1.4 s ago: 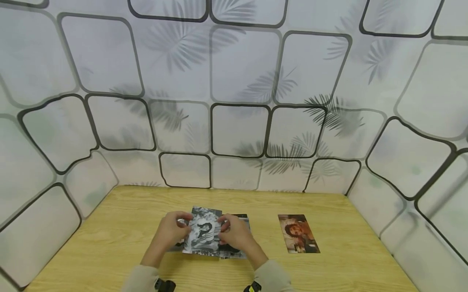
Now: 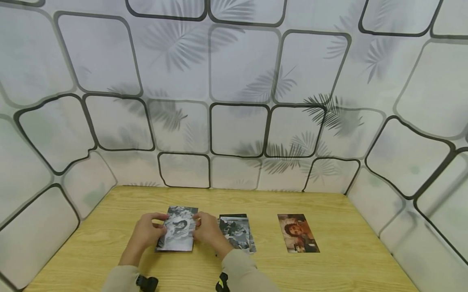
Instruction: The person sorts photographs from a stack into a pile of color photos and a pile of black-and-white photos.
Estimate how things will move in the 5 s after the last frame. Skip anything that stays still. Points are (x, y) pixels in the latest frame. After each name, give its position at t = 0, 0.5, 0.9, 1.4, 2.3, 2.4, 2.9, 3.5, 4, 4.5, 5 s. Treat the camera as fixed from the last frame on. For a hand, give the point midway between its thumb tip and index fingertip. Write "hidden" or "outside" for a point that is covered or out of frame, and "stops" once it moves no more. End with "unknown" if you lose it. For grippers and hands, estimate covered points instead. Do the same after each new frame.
left hand: (168, 223) (165, 226) (164, 227) (164, 228) (176, 224) (179, 223) (191, 226) (207, 227) (215, 227) (219, 230) (221, 232)
right hand: (194, 226) (192, 227) (191, 227) (190, 229) (195, 226) (198, 225) (211, 224) (230, 225) (237, 225) (241, 226) (243, 228)

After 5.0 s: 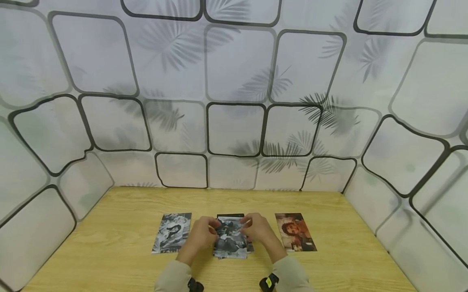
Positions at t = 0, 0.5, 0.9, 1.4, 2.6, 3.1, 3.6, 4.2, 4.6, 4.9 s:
black-and-white group photo: (230, 237) (232, 236) (232, 235) (229, 230) (201, 230) (188, 229) (179, 228) (174, 229) stops
left hand: (219, 231) (220, 230) (221, 230) (219, 226) (190, 228) (177, 228) (168, 228) (164, 229) stops
right hand: (240, 227) (240, 229) (239, 229) (239, 226) (215, 229) (202, 227) (195, 227) (191, 227) stops

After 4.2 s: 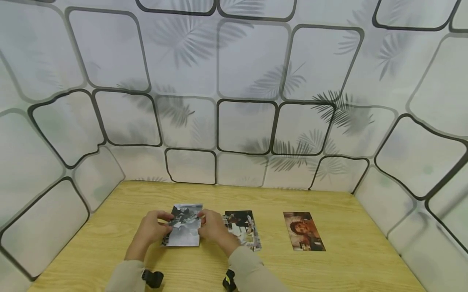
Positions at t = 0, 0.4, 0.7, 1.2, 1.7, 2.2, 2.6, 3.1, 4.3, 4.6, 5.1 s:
left hand: (173, 223) (171, 223) (170, 225) (170, 226) (170, 225) (173, 218) (192, 216) (210, 222) (223, 232) stops
right hand: (199, 223) (198, 223) (197, 224) (195, 225) (195, 226) (200, 223) (216, 223) (237, 222) (250, 222) (246, 223) (245, 224)

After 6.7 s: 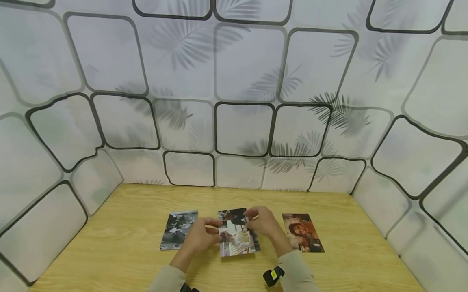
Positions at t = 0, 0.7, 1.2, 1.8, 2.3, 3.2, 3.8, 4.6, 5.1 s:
color photo of a person in white: (236, 232) (260, 225) (279, 224) (301, 228) (305, 231) (306, 233) (308, 236) stops
left hand: (222, 231) (247, 223) (267, 223) (288, 229) (295, 232) (290, 228) (262, 217) (231, 222) (223, 224)
right hand: (245, 219) (267, 216) (287, 215) (309, 218) (312, 222) (311, 218) (289, 213) (255, 223) (252, 227)

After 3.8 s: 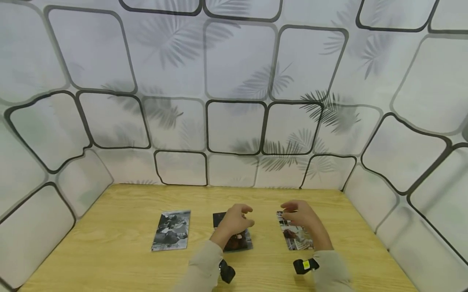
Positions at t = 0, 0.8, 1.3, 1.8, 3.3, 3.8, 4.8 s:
dark color photo of people: (232, 235) (232, 235) (230, 232) (229, 234) (244, 223) (258, 221) (282, 223)
left hand: (254, 215) (224, 221) (216, 223) (219, 226) (232, 223) (246, 221) (270, 223)
right hand: (282, 210) (248, 221) (245, 226) (242, 227) (255, 220) (268, 218) (292, 220)

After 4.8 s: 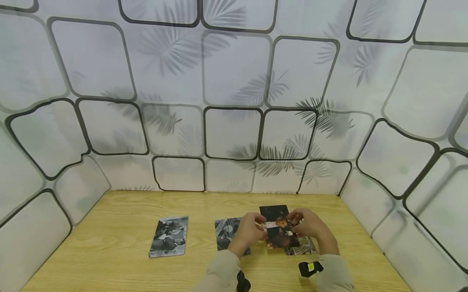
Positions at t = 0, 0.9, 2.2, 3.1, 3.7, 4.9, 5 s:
dark color photo of people: (279, 226) (294, 232) (292, 238) (296, 235) stops
left hand: (267, 228) (280, 232) (282, 231) (280, 227) (249, 217) (217, 223) (217, 223)
right hand: (289, 224) (304, 226) (304, 231) unknown

